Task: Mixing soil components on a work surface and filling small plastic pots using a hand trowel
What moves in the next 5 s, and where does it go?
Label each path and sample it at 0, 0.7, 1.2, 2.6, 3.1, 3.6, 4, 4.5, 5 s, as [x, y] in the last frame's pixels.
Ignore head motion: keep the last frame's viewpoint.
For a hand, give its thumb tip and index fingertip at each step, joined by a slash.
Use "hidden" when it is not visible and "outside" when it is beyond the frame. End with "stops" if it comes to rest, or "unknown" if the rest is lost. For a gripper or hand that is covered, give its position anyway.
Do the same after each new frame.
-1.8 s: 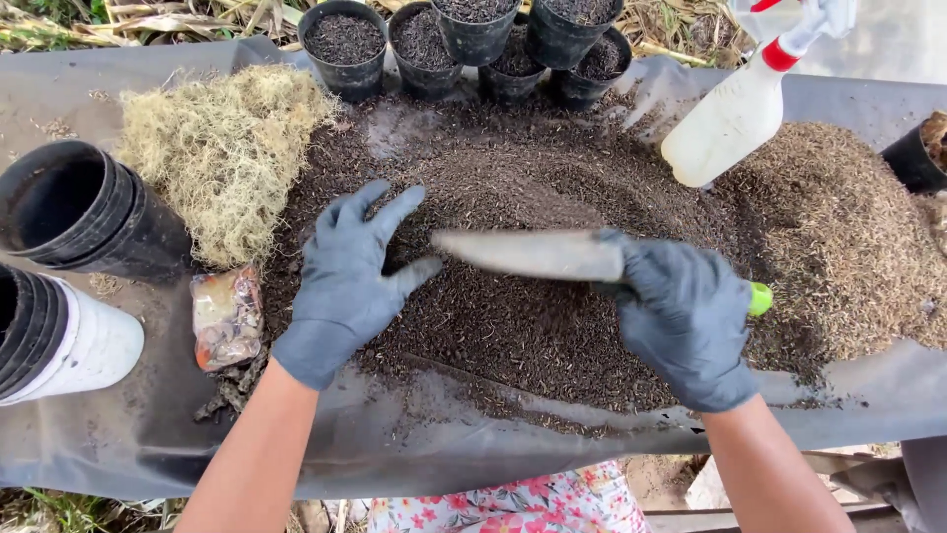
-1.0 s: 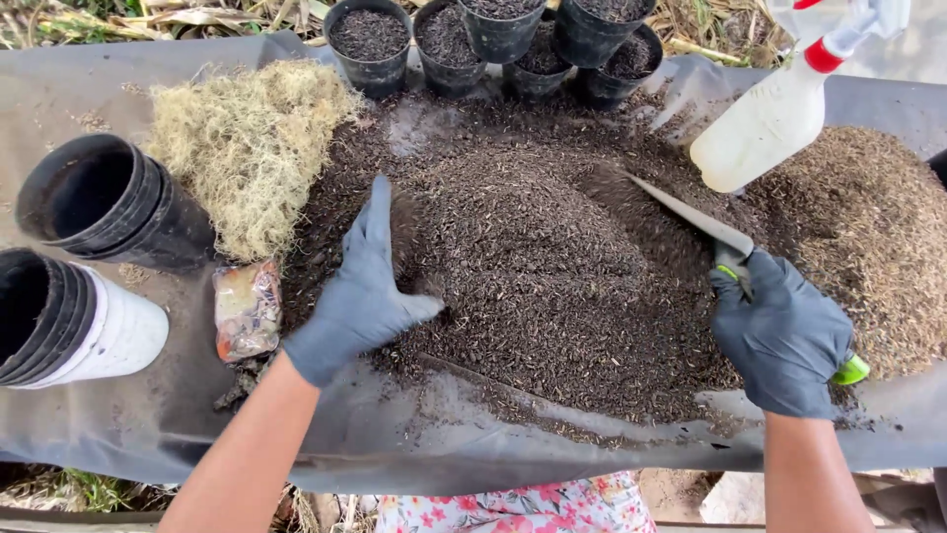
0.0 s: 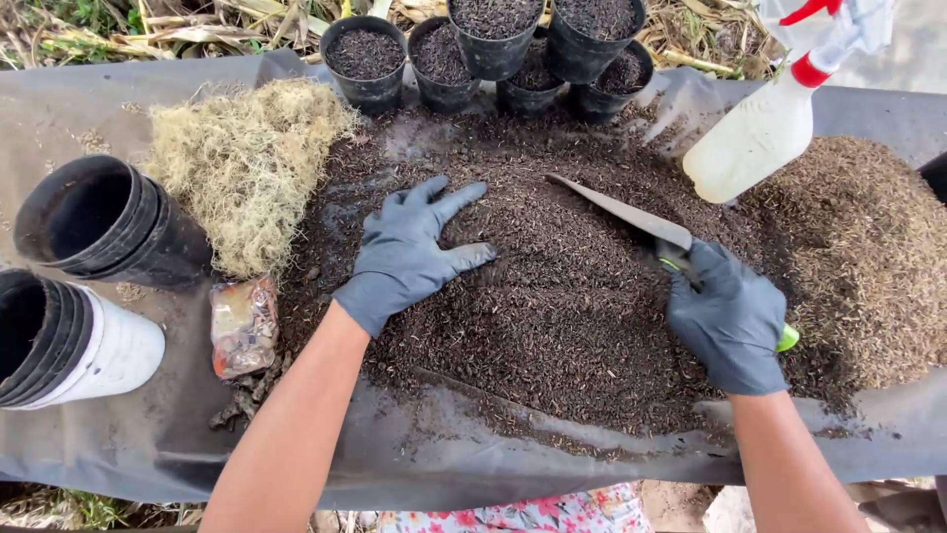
metal hand trowel with green-tipped handle: [676, 249] [663, 261] [715, 312] [739, 228] [683, 190] [658, 135] [575, 152] [666, 166] [731, 244]
left hand: [490, 249]/[484, 184] [471, 241]/[471, 186] [492, 257]/[504, 219] [437, 217]/[438, 175] [443, 216]/[448, 177] [432, 200]/[438, 170] [408, 190]/[409, 160] [445, 211]/[452, 159] [442, 256]/[482, 220]
right hand: [684, 261]/[668, 241] [715, 269]/[655, 223] [734, 302]/[740, 321] [737, 237]/[755, 245] [695, 201]/[707, 201] [657, 159]/[663, 133] [580, 170]/[580, 145] [666, 180]/[667, 178] [757, 246]/[737, 239]

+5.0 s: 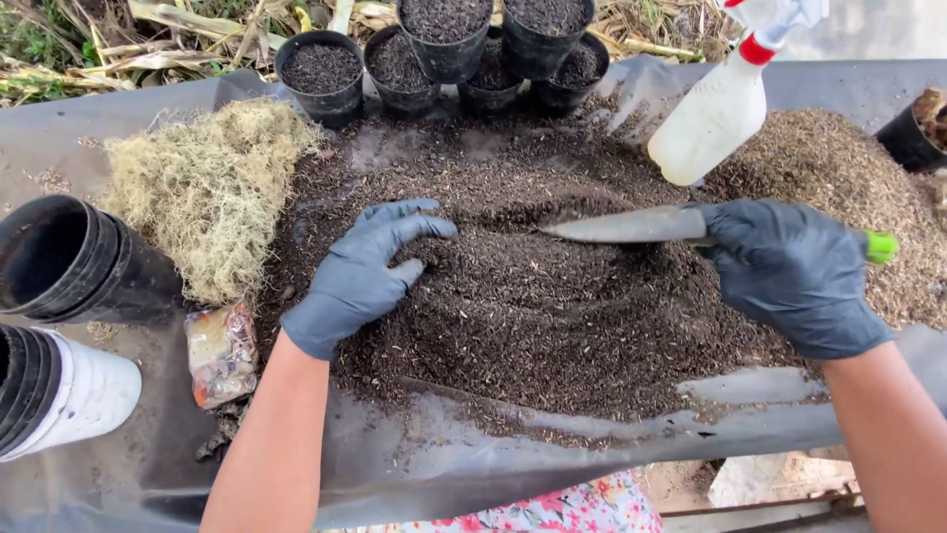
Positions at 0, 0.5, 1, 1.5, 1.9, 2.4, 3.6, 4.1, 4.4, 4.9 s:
metal hand trowel with green-tipped handle: [698, 227] [628, 291] [701, 229] [702, 187] [648, 205] [560, 245] [698, 312] [610, 159] [644, 180] [682, 204]
left hand: [417, 265]/[453, 226] [421, 240]/[414, 191] [478, 296]/[431, 210] [434, 256]/[421, 169] [420, 212]/[416, 172] [354, 212]/[372, 186] [412, 250]/[427, 203] [399, 219]/[393, 179] [396, 223]/[410, 189] [389, 220]/[402, 179]
right hand: [723, 226]/[704, 221] [637, 310]/[645, 299] [702, 242]/[701, 234] [710, 200]/[718, 212] [647, 241]/[654, 219] [596, 269]/[583, 255] [693, 311]/[709, 317] [621, 183]/[622, 185] [639, 199]/[640, 170] [672, 222]/[675, 201]

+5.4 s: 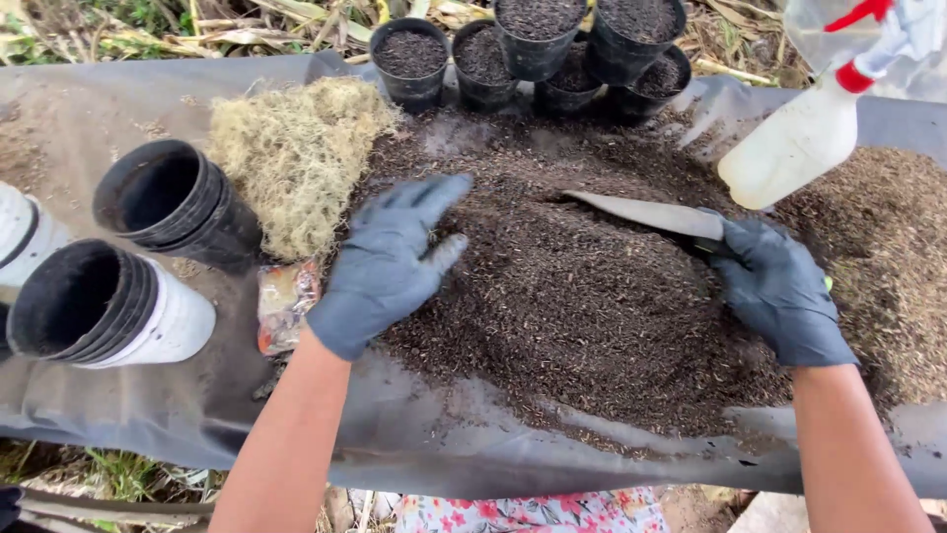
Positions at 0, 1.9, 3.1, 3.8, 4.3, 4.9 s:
metal hand trowel with green-tipped handle: [703, 230] [726, 211] [590, 158] [706, 278] [850, 265] [723, 249]
small black plastic pot: [71, 301] [426, 221] [392, 202] [447, 217] [435, 216] [463, 227]
left hand: [457, 240]/[466, 181] [416, 248]/[431, 252] [449, 222]/[347, 163] [490, 248]/[425, 175] [483, 251]/[406, 171] [502, 265]/[441, 183]
right hand: [700, 249]/[694, 224] [731, 228]/[742, 232] [606, 170]/[592, 155] [724, 283]/[702, 260] [907, 298]/[881, 281] [711, 265]/[735, 284]

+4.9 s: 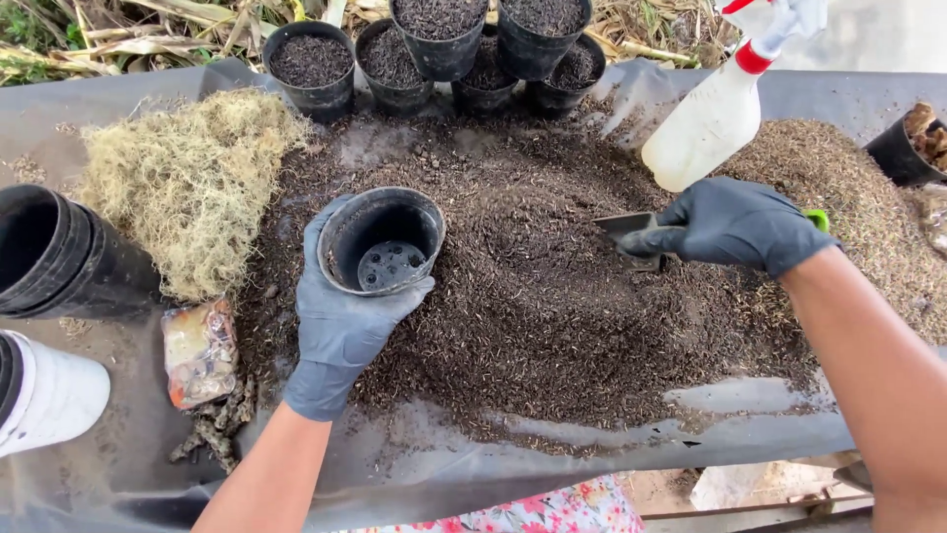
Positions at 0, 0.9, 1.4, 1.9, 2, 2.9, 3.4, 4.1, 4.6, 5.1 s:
metal hand trowel with green-tipped handle: [651, 234] [656, 249] [666, 187] [617, 181] [629, 184] [580, 189] [535, 223] [526, 190] [605, 180] [582, 232]
small black plastic pot: [382, 244] [396, 241] [423, 240] [427, 242] [426, 244] [421, 247] [423, 250] [424, 251] [413, 247] [419, 233]
left hand: [429, 280]/[351, 200] [439, 281]/[347, 200] [458, 276]/[379, 197] [466, 271]/[392, 193] [466, 266]/[391, 192] [392, 243]/[383, 197] [426, 278]/[390, 198] [378, 225]/[398, 196] [426, 282]/[395, 200] [395, 258]/[364, 199]
right hand: [642, 252]/[667, 268] [695, 258]/[706, 230] [736, 176]/[729, 147] [708, 151]/[683, 156] [681, 138]/[648, 143] [621, 179]/[653, 218] [577, 222]/[624, 257] [583, 151]/[575, 146] [674, 175]/[705, 141] [620, 263]/[610, 220]

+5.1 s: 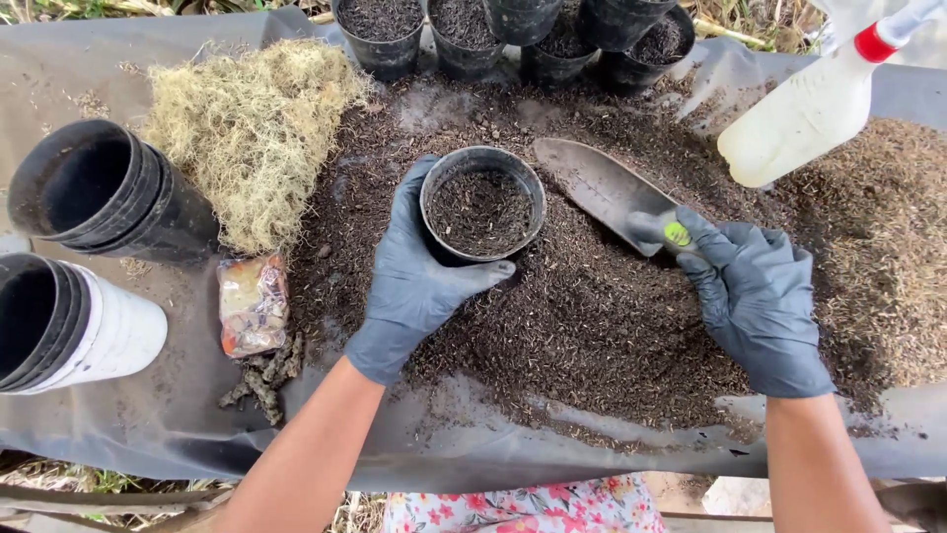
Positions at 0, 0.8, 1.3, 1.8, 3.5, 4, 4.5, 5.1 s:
metal hand trowel with green-tipped handle: [654, 222] [657, 228] [654, 229] [660, 240] [612, 240] stops
small tuft of pale moss: hidden hidden hidden hidden [368, 63] [469, 88] [501, 18] [640, 15]
left hand: [459, 231]/[431, 167] [304, 49]/[274, 32] [266, 43]/[264, 62] [295, 108]/[317, 55] [385, 14]/outside [492, 18]/[450, 7] [477, 89]/[460, 56] [401, 132]/[388, 95]
right hand: [690, 259]/[684, 212] [725, 231]/[720, 217] [708, 233]/[700, 228] [685, 241]/[687, 221] [618, 172]/[595, 163] [454, 78]/[461, 50] [499, 14]/outside [661, 23]/[699, 5]

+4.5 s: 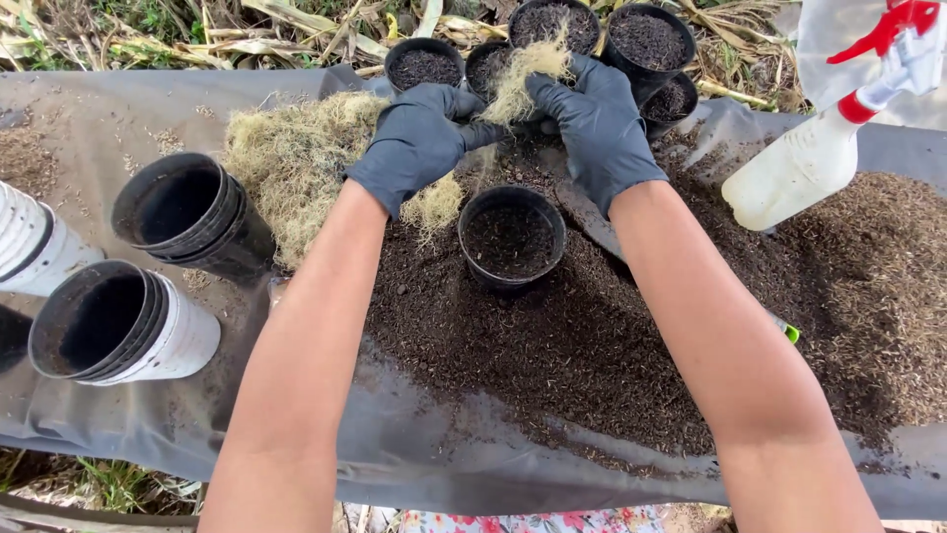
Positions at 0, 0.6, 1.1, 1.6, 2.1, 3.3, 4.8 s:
metal hand trowel with green-tipped handle: [610, 240] [610, 240] [610, 240] [610, 240] [610, 240] [610, 240] [664, 255]
small black plastic pot: [511, 238] [511, 238] [511, 238] [511, 238] [508, 237] [491, 237] [412, 193]
small tuft of pale moss: [525, 77] [644, 77] [663, 127] [657, 139] [545, 174] [501, 257] [432, 200]
left hand: [502, 134]/[488, 106] [433, 168]/[423, 137] [349, 134]/[338, 154] [321, 128]/[257, 74] [525, 299]/[487, 173] [534, 273]/[502, 191] [464, 224]/[400, 167]
right hand: [524, 74]/[553, 56] [662, 84]/[696, 70] [663, 119]/[705, 121] [651, 142]/[668, 113] [538, 191]/[542, 153] [516, 244]/[508, 244] [691, 269]/[712, 259]

